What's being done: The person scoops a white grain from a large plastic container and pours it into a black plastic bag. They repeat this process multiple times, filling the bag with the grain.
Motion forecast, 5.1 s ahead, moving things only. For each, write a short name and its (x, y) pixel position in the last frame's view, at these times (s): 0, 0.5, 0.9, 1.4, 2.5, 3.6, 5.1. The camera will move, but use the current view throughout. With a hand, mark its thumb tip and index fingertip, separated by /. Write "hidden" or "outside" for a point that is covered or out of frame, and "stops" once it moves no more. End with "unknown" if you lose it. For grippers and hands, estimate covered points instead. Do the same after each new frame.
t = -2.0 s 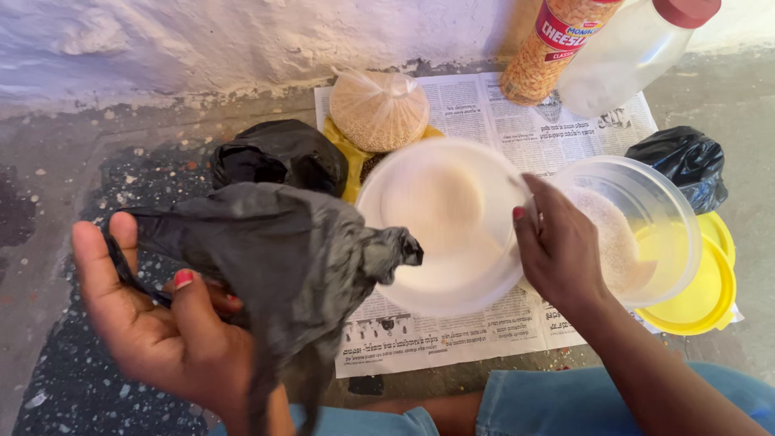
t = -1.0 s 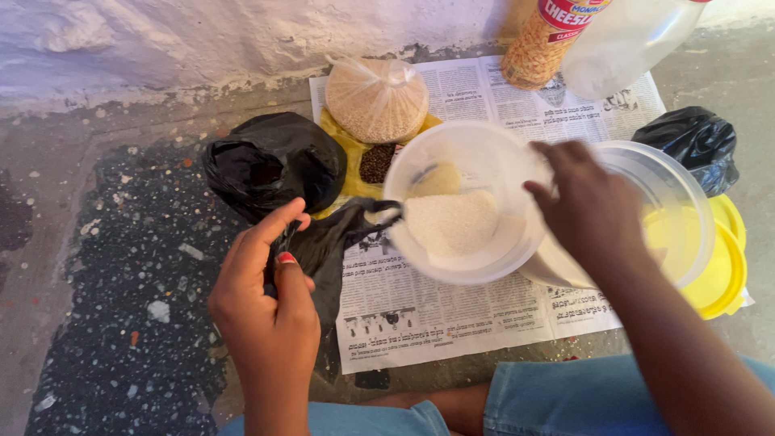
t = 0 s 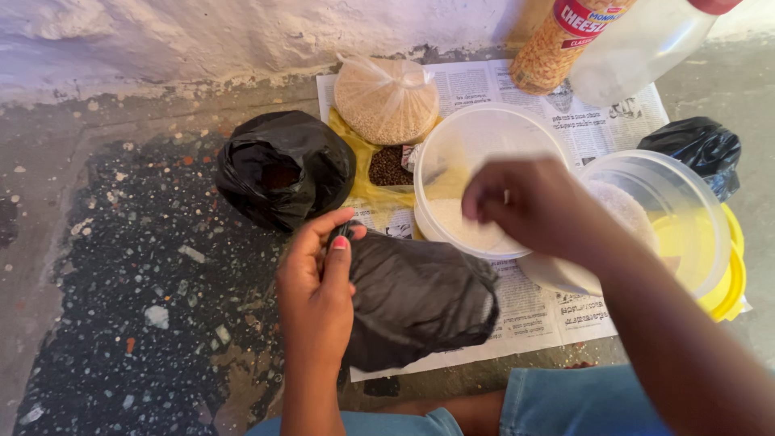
thin black plastic bag with handles: (414, 297) (433, 298) (418, 329) (414, 330) (396, 312) (422, 311) (412, 292)
clear plastic tub with a little white grain: (488, 184) (488, 184) (490, 207) (497, 186) stops
left hand: (345, 240)/(351, 213) (360, 274)/(385, 220) (366, 270)/(345, 224) (368, 268)/(358, 275) (392, 250)/(388, 252) (374, 298)/(392, 295) (363, 274)/(365, 236)
right hand: (492, 211)/(475, 218) (459, 232)/(461, 212) (444, 248)/(456, 240) (435, 199)/(457, 206) (401, 267)/(411, 289) (412, 307)/(400, 280) (463, 169)/(452, 178)

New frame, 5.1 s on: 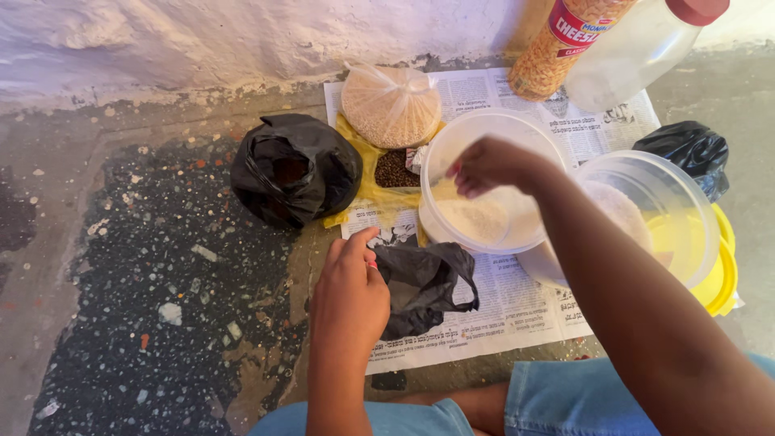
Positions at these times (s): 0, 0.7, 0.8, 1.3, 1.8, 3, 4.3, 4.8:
thin black plastic bag with handles: (418, 285) (417, 297) (417, 299) (423, 295) (423, 299) (423, 303) stops
clear plastic tub with a little white grain: (494, 183) (491, 203) (491, 200) (492, 182) stops
clear plastic tub with more white grain: (632, 224) (632, 224) (632, 224) (632, 224) (632, 224) (632, 224) (609, 229) (618, 180)
left hand: (370, 267)/(372, 232) (370, 271)/(375, 232) (371, 270)/(374, 233) (370, 266)/(369, 229) (378, 263)/(372, 233) (384, 267)/(377, 237) (388, 264)/(371, 244) (390, 268)/(371, 251)
right hand: (464, 171)/(453, 179) (447, 238)/(456, 225) (449, 239)/(463, 236) (440, 177)/(462, 192) (440, 167)/(457, 187) (465, 190)/(463, 173) (661, 224)/(646, 234) (641, 140)/(644, 144)

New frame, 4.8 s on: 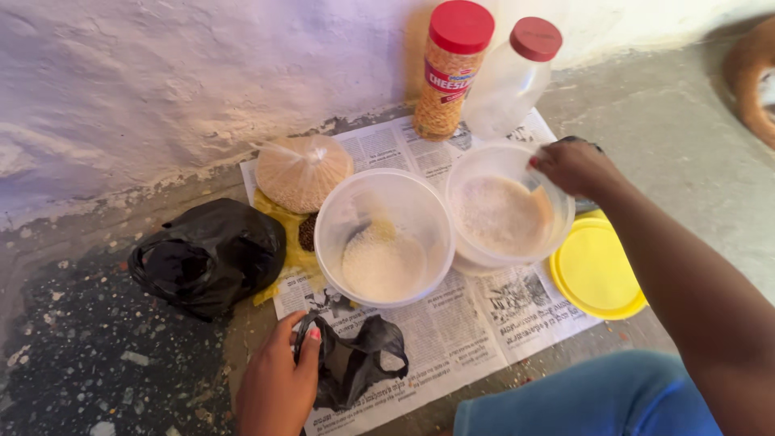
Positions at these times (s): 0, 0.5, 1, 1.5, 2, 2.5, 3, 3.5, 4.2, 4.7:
thin black plastic bag with handles: (349, 361) (363, 347) (363, 361) (364, 333) (370, 294) (380, 324) (373, 326) (379, 339) (376, 323) (398, 324)
clear plastic tub with a little white grain: (384, 239) (384, 239) (398, 254) (485, 252) (492, 251) stops
clear plastic tub with more white grain: (506, 208) (513, 117) (486, 142) stops
left hand: (314, 333)/(299, 317) (324, 327)/(318, 339) (333, 333)/(332, 328) (318, 323)/(323, 303) (350, 314)/(351, 283) (338, 319)/(337, 289) (349, 320)/(296, 311) (331, 355)/(349, 353) (361, 326)/(351, 291) (359, 310)/(359, 281)
right hand: (535, 162)/(541, 164) (584, 85)/(603, 93) (455, 253)/(467, 231) (548, 248)/(547, 238) (396, 321)/(373, 313) (419, 353)/(426, 330) (424, 347)/(424, 321) (402, 357)/(428, 342) (386, 349)/(391, 329) (461, 262)/(471, 262)

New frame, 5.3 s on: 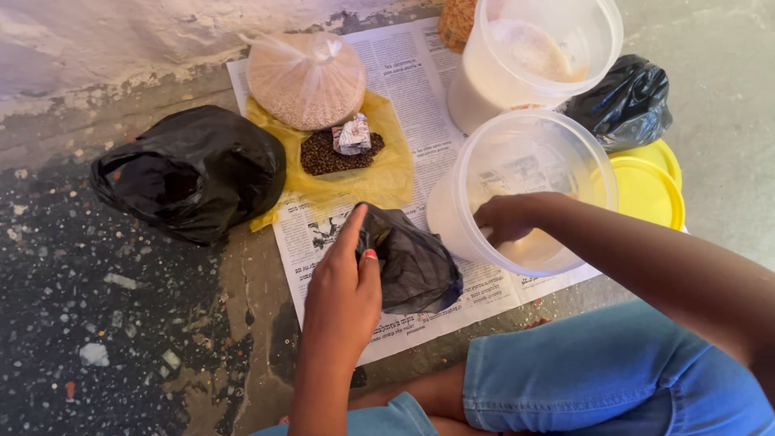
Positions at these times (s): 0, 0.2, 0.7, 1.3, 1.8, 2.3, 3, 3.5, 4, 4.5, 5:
thin black plastic bag with handles: (408, 264) (403, 266) (397, 273) (398, 273) (388, 274) (389, 273) (374, 280) (383, 277) stops
left hand: (371, 249)/(359, 204) (360, 260)/(346, 205) (361, 263)/(343, 206) (363, 262)/(341, 208) (353, 269)/(332, 217) (349, 279)/(338, 223) (337, 275)/(322, 229) (334, 275)/(314, 227) (329, 272)/(310, 225) stops
right hand: (488, 249)/(474, 237) (489, 234)/(481, 232) (468, 215)/(482, 224) (472, 187)/(521, 185) (370, 276)/(382, 269) (385, 263)/(394, 256) (365, 266)/(355, 261) (399, 229)/(389, 224) (487, 239)/(486, 219) (476, 261)/(472, 253) (469, 233)/(486, 242)

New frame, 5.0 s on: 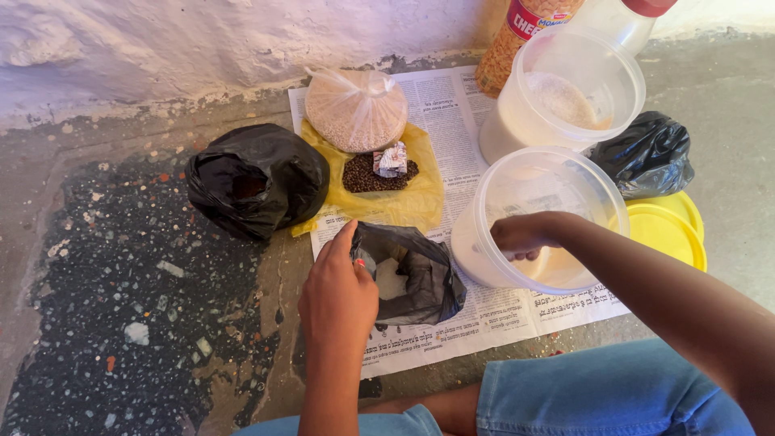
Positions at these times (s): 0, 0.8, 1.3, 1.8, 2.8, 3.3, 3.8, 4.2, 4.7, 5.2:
thin black plastic bag with handles: (407, 275) (405, 275) (407, 285) (397, 291) (395, 284) stops
right hand: (488, 252)/(504, 262) (512, 173)/(526, 189) (366, 271)/(391, 272) (369, 256)/(364, 256) (414, 230)/(404, 230) (511, 254)/(499, 239) (484, 271)/(472, 257) (487, 286)/(481, 273) (483, 253)/(498, 261) (495, 208)/(515, 222)

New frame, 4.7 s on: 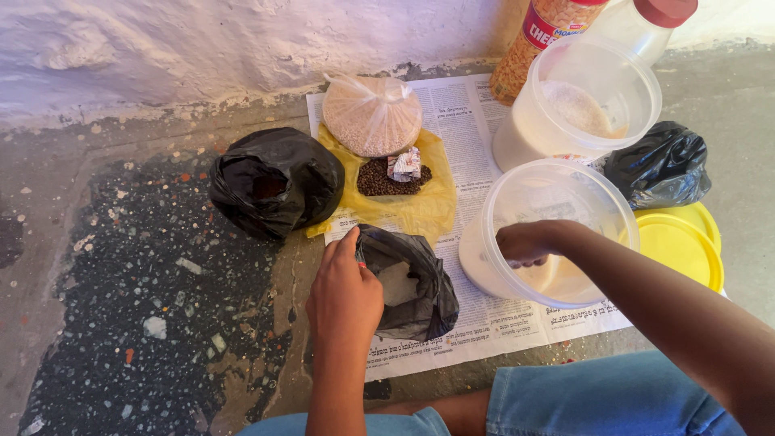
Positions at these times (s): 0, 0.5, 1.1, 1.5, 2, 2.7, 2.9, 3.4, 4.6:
thin black plastic bag with handles: (406, 283) (407, 283) (408, 291) (404, 293) (404, 300) (401, 283) stops
right hand: (495, 260)/(511, 268) (508, 214)/(528, 229) (362, 254)/(387, 253) (381, 253)/(371, 253) (364, 258)/(374, 258) (504, 206)/(532, 234) (508, 222)/(533, 241) (504, 233)/(514, 242) (501, 251)/(498, 229)

